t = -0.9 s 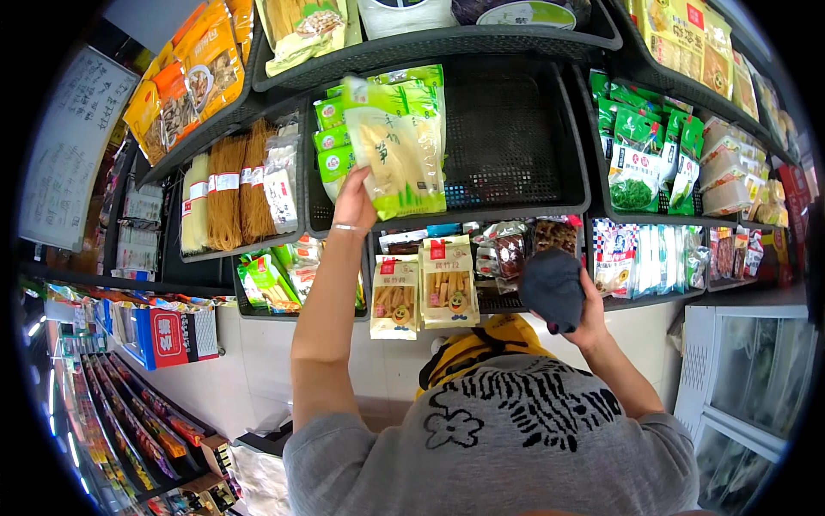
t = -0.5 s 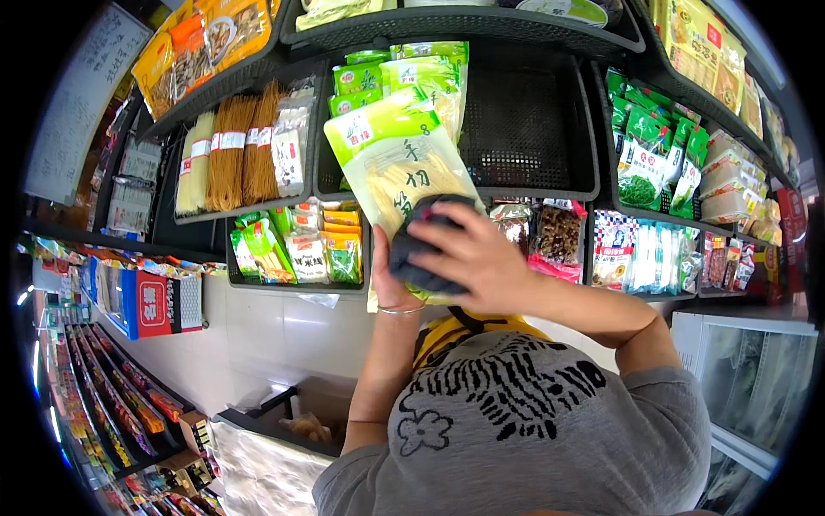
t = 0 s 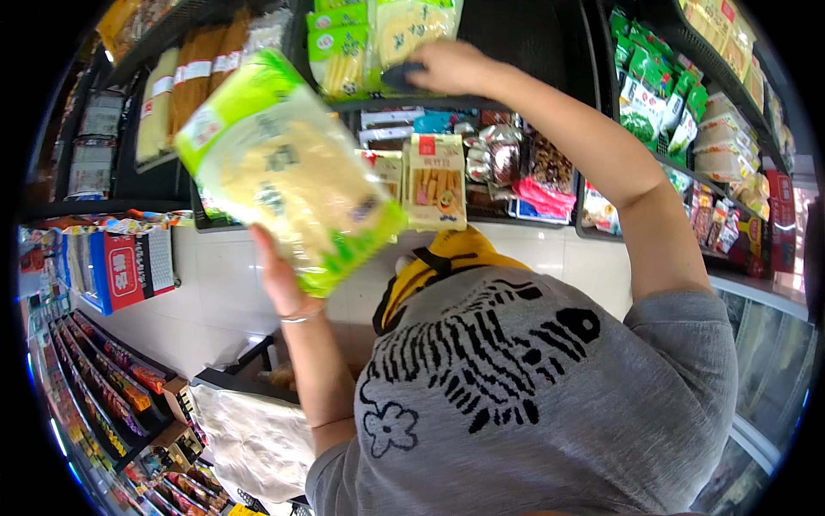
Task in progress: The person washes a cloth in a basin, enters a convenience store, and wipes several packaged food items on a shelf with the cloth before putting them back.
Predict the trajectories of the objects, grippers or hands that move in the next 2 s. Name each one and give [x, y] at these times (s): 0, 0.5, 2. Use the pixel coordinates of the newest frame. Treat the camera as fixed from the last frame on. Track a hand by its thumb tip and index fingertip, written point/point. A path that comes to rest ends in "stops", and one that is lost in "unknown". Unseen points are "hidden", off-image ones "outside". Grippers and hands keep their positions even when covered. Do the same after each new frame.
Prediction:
dark grey cloth: [402, 77] [486, 188] [573, 238]
green packet of sliced bamboo shoots: [289, 174] [333, 235] [441, 165]
left hand: [260, 230]/[292, 196] [305, 254]/[327, 238] [393, 77]/[364, 69]
right hand: [398, 84]/[396, 74] [492, 199]/[486, 178] [576, 235]/[576, 231]

